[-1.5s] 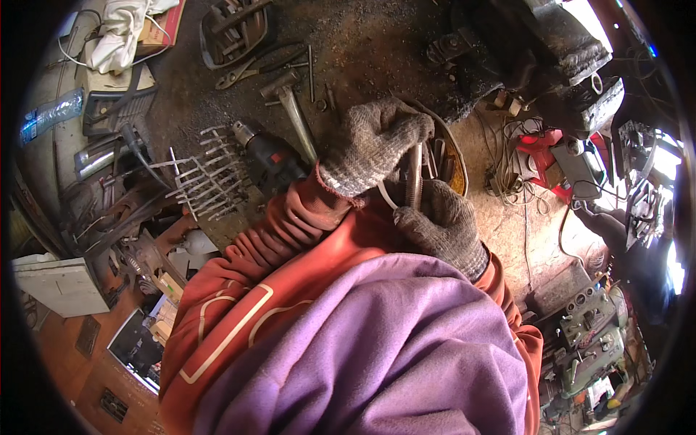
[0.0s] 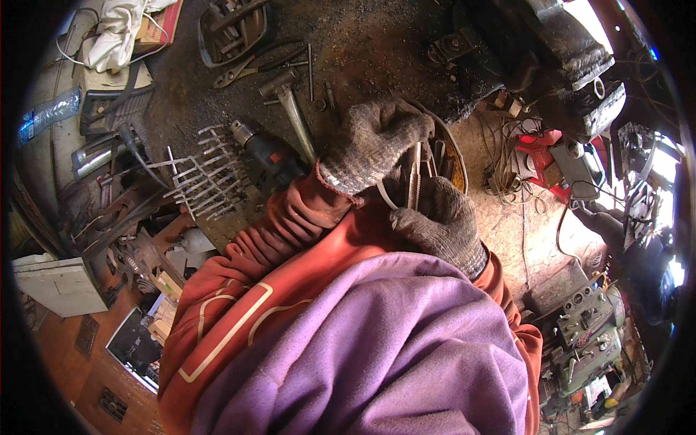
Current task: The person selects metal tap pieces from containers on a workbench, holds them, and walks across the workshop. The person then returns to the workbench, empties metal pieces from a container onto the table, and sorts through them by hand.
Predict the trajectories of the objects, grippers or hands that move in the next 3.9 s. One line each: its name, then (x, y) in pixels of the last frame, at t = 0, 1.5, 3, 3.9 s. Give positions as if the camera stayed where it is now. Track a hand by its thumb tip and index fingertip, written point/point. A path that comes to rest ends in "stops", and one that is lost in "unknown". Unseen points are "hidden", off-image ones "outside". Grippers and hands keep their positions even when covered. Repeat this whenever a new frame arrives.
round yellowish container of taps: (435, 165) (424, 166) (383, 120) (380, 120)
long threaded metal tap: (413, 176) hidden (385, 137) (388, 142)
left hand: (423, 129)/(425, 126) (383, 117)/(387, 96) (207, 49)/(208, 29) (190, 65)/(184, 56)
right hand: (396, 217)/(399, 190) (476, 199)/(475, 185) (402, 153)/(406, 119) (415, 149)/(410, 117)

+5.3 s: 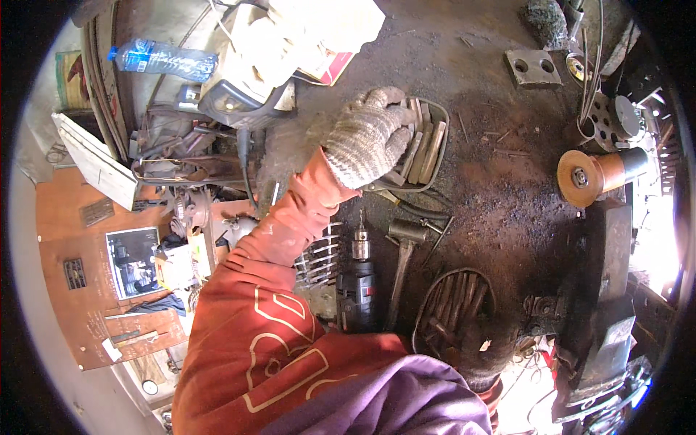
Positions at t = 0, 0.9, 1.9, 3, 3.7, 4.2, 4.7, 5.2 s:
slim metal tap: hidden (439, 260) (458, 266) (466, 278) (467, 279) (471, 281) (476, 284) (477, 285)
left hand: (404, 132)/(411, 118) (455, 232)/(458, 215) (477, 240)/(475, 233) (489, 250)/(485, 242) (485, 252)/(487, 241) (489, 262)/(491, 251) (503, 265)/(493, 258) (501, 262)/(494, 253)
right hand: (477, 324)/(492, 312) (425, 300)/(438, 276) (447, 310)/(442, 280) (465, 319)/(441, 279) (465, 318)/(445, 292) (469, 312)/(451, 310) (473, 306)/(448, 318) (480, 317)/(454, 325)

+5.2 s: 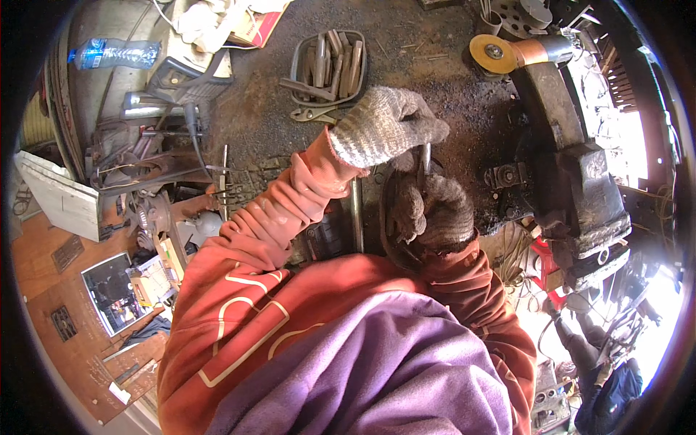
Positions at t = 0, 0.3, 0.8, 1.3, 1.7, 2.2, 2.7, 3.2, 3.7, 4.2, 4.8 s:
slim metal tap: (426, 161) (423, 161) (419, 159) (434, 169) (434, 170) (432, 170) (431, 173) (429, 174) (409, 159) (404, 159) (437, 168)
left hand: (441, 133)/(433, 131) (438, 134)/(432, 130) (437, 130)/(429, 130) (315, 31)/(313, 25) (335, 80)/(327, 31) (316, 65)/(323, 31) (315, 89)/(319, 69) (320, 56)/(329, 38) (311, 55)/(314, 41) (292, 53)/(293, 43) (377, 79)/(380, 77)
right hand: (438, 179)/(414, 197) (434, 178)/(407, 195) (425, 182)/(402, 188) (434, 193)/(406, 172) (433, 196)/(409, 177) (432, 195)/(405, 178) (428, 194)/(405, 182) (428, 197)/(405, 183) (418, 190)/(384, 167) (404, 186)/(395, 160) (405, 160)/(384, 148)

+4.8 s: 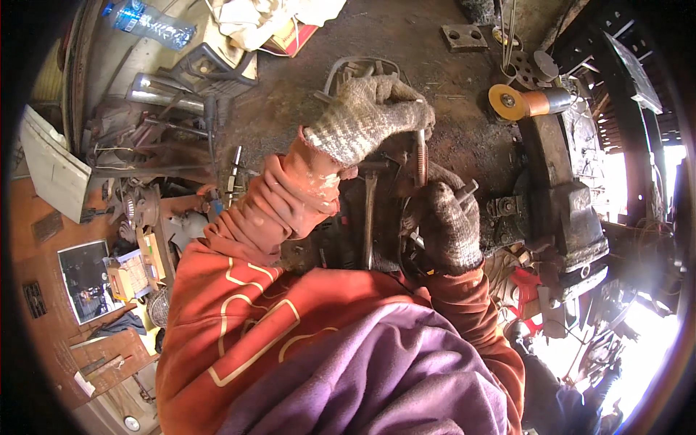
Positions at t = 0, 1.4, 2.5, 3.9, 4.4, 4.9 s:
slim metal tap: (462, 196) (457, 207) (459, 209) (458, 207) (446, 221) (444, 217)
threaded metal tap: (421, 158) (436, 189) (438, 187) (438, 180) (406, 219) (429, 198)
left hand: (426, 115)/(425, 113) (338, 92)/(344, 77) (343, 74)/(347, 66) (324, 58)/(332, 52) (401, 147)/(400, 145) (353, 77)/(340, 63)
right hand: (440, 186)/(416, 174) (444, 212)/(422, 216) (447, 213)/(426, 211) (440, 211)/(425, 206) (405, 245)/(399, 229) (430, 222)/(423, 206)

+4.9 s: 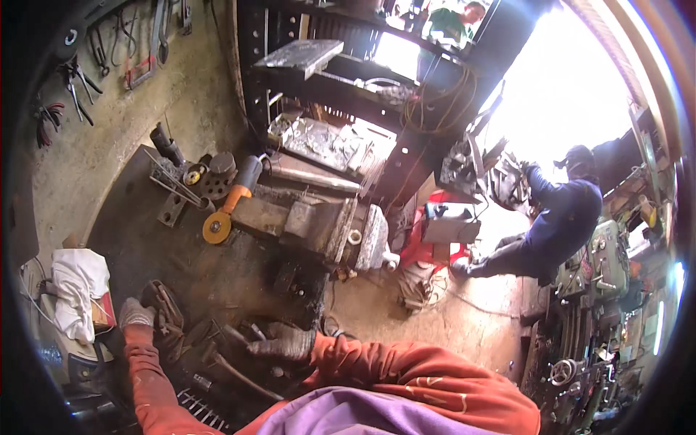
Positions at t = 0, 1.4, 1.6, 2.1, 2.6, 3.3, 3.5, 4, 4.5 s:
slim metal tap: (259, 334) (274, 318) (274, 322) (299, 342) (323, 349) hidden hidden hidden (341, 345)
threaded metal tap: (238, 336) (261, 314) (261, 319) (288, 339) (314, 347) (340, 337) (345, 336) (340, 338) (333, 344)
thick metal tap: hidden (264, 357) (259, 344) (266, 349) (299, 353) (325, 368) (333, 365) (331, 364) (328, 369)
left hand: (150, 309)/(137, 306) (248, 365)/(253, 355) (255, 362)/(256, 354) (271, 371)/(268, 351) (306, 367)/(302, 358) (333, 385)/(322, 366) (333, 384)/(327, 369) (337, 380)/(335, 371) (334, 378)/(330, 374)
right hand: (252, 348)/(246, 342) (267, 325)/(258, 330) (271, 334)/(260, 336) (303, 362)/(279, 341) (322, 366)/(303, 352) (333, 368)/(330, 359) (340, 357)/(334, 353) (337, 355)/(330, 347) (328, 363)/(325, 355)

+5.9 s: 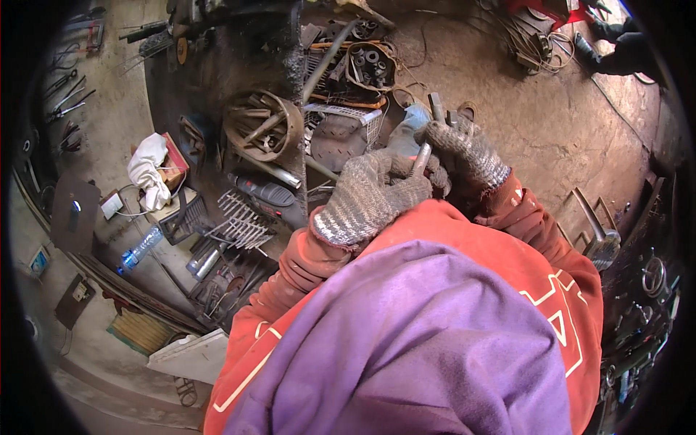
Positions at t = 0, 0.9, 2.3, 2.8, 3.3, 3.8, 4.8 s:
slim metal tap: (452, 120) (502, 150) (507, 169) (504, 176) (507, 181) (506, 188) (497, 181)
threaded metal tap: (437, 112) (492, 139) (500, 162) (495, 170) (498, 180) (497, 192) (487, 182)
thick metal tap: (420, 163) (461, 186) (463, 142) (471, 146) (465, 135) (486, 136) (482, 134)
left hand: (431, 187)/(427, 179) (455, 183)/(465, 188) (453, 175)/(468, 158) (467, 163)/(468, 168) (481, 160)/(482, 149) (501, 154)/(500, 156) (499, 154)/(491, 158)
right hand: (422, 153)/(420, 141) (473, 165)/(471, 158) (490, 185)/(482, 162) (487, 196)/(479, 170) (499, 206)/(476, 192) (505, 212)/(479, 186) (493, 191)/(468, 181)

